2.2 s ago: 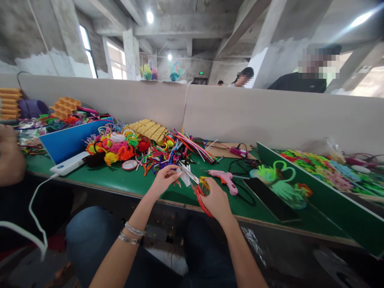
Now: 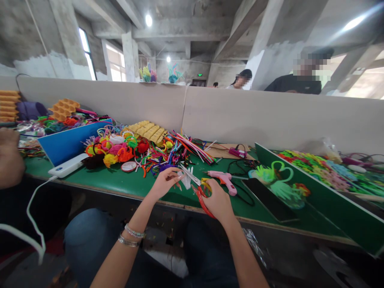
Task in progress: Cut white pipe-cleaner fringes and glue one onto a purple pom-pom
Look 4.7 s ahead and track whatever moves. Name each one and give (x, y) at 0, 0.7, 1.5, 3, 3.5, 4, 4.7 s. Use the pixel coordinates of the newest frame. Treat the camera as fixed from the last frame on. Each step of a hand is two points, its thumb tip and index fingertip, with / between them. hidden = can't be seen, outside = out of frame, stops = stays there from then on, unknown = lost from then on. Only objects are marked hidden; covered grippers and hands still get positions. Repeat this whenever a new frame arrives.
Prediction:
red and yellow handled scissors: (199, 184) (199, 184) (215, 177) (200, 187) (201, 186) (197, 186) (197, 188)
left hand: (183, 177)/(182, 173) (182, 177)/(181, 173) (179, 173)/(175, 168) (181, 178)/(184, 175) (177, 174)/(178, 172) stops
right hand: (198, 188)/(202, 184) (198, 189)/(202, 184) (210, 182)/(221, 177) (198, 192)/(202, 184) (200, 190)/(205, 183) (196, 190)/(201, 183) (195, 192)/(199, 187)

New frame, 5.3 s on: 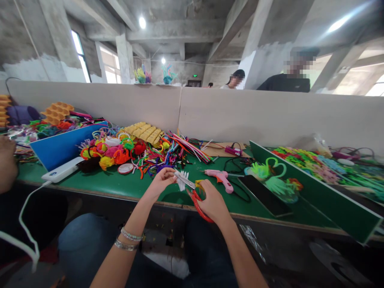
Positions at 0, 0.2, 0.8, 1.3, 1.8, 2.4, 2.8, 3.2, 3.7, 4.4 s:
red and yellow handled scissors: (194, 187) (194, 187) (195, 187) (195, 188) (204, 185) (217, 181) (214, 183) (216, 185) (215, 183) (196, 186)

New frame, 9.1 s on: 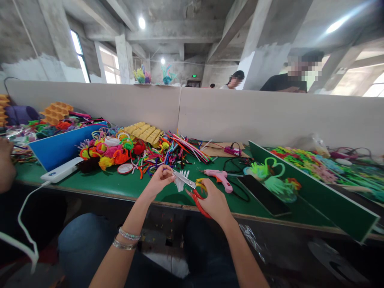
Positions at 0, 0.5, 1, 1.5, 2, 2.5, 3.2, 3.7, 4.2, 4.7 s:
red and yellow handled scissors: (195, 186) (195, 186) (195, 187) (202, 182) (204, 182) (206, 182) (208, 183) (211, 182) (213, 184) (197, 184)
white pipe-cleaner fringe: (181, 181) (181, 181) (181, 180) (181, 179) (172, 177) (180, 180) (187, 190) (189, 186) (188, 178) (178, 166)
left hand: (176, 176)/(171, 171) (176, 176)/(171, 171) (176, 177)/(171, 171) (176, 175)/(170, 170) (170, 172)/(165, 168) (176, 174)/(170, 169) (185, 183)/(184, 178) (185, 182)/(186, 171) (183, 182)/(187, 175) (176, 171)/(174, 164)
right hand: (192, 191)/(197, 184) (193, 192)/(198, 185) (192, 192)/(197, 187) (197, 186)/(205, 182) (203, 186)/(210, 178) (199, 185)/(205, 180) (194, 184)/(202, 183) (197, 180)/(205, 182) (200, 180)/(207, 179) (192, 187)/(200, 180)

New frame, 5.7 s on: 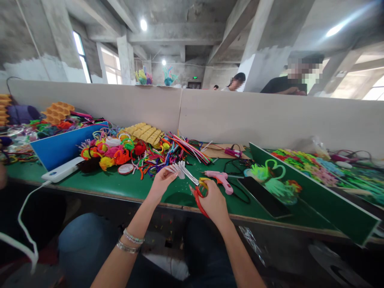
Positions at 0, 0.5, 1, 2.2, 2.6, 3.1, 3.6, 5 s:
right hand: (195, 188)/(200, 183) (195, 188)/(200, 183) (194, 189)/(200, 186) (194, 189)/(201, 189) (193, 189)/(201, 191) (193, 189)/(200, 186) (194, 189)/(200, 187) (194, 191)/(200, 191)

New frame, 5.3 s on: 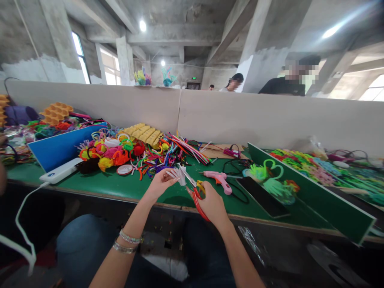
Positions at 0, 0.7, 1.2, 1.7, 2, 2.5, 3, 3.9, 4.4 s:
right hand: (192, 191)/(199, 190) (192, 190)/(199, 186) (193, 190)/(198, 188) (193, 190)/(200, 190) (193, 189)/(200, 192) (197, 186)/(203, 183) (194, 190)/(199, 184) (194, 190)/(200, 190) (196, 187)/(202, 187)

